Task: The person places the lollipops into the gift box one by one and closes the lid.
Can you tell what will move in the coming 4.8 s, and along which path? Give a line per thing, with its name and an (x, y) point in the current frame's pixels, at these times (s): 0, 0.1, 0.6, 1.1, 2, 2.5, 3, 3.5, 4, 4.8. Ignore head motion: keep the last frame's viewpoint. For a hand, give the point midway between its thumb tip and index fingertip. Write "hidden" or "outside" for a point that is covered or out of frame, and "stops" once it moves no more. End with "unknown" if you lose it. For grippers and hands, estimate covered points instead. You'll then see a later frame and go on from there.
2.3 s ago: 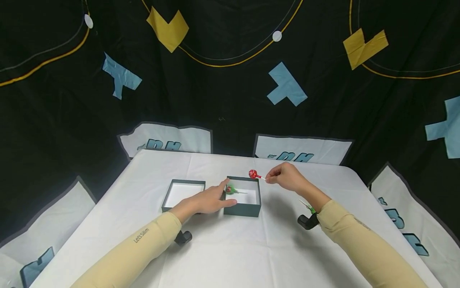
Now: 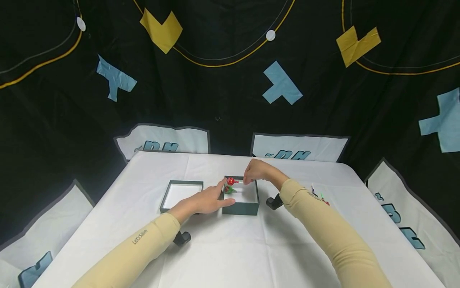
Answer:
red lollipop with white stick: (231, 182) (232, 182) (230, 185) (230, 187) (230, 187) (230, 188) (230, 192) (230, 194) stops
right hand: (239, 182) (238, 183) (237, 185) (236, 188) (237, 189) (237, 189) (237, 191) (237, 192) stops

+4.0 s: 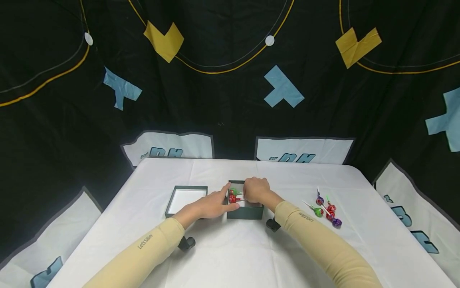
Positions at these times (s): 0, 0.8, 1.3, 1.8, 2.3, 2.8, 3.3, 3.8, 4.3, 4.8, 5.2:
right hand: (240, 196) (239, 198) (238, 196) (244, 187) (258, 188) (274, 190) (288, 191) (299, 191) (311, 194) (320, 197) (325, 199)

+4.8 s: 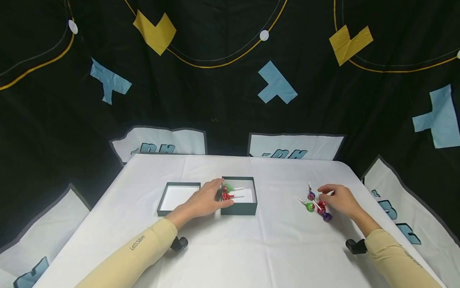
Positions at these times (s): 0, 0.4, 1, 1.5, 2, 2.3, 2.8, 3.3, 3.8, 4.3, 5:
right hand: (312, 193) (317, 194) (318, 197) (318, 200) (321, 200) (322, 201) (325, 203) stops

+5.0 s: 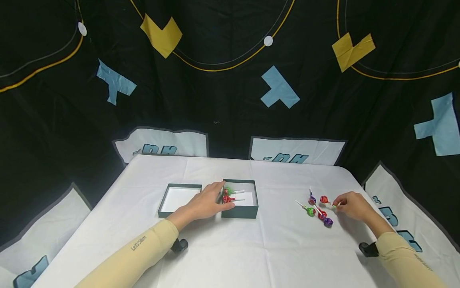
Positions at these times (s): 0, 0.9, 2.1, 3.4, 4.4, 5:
red lollipop with green-tipped stick: (324, 199) (321, 195) (307, 185) (283, 180) (261, 179) (252, 179)
right hand: (328, 206) (324, 202) (309, 191) (286, 186) (266, 184) (258, 184)

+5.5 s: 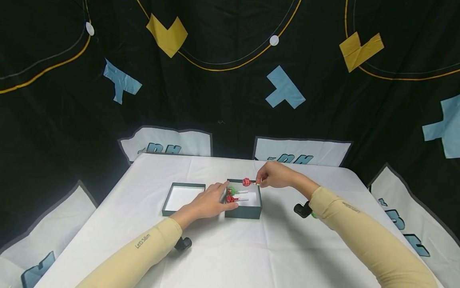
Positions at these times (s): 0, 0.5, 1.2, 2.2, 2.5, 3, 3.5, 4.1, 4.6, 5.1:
red lollipop with green-tipped stick: (247, 182) (240, 188) (234, 196) stops
right hand: (253, 185) (245, 190) (241, 195) (237, 201) (237, 202) (236, 203) (236, 203) (239, 199) (250, 196) (267, 195)

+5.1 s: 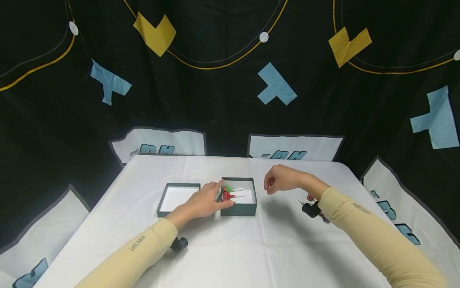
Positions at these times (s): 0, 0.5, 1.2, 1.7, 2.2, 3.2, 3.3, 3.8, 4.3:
right hand: (261, 192) (275, 194) (292, 201) (300, 204) (304, 203) (320, 208) (322, 210) (324, 213) (324, 213)

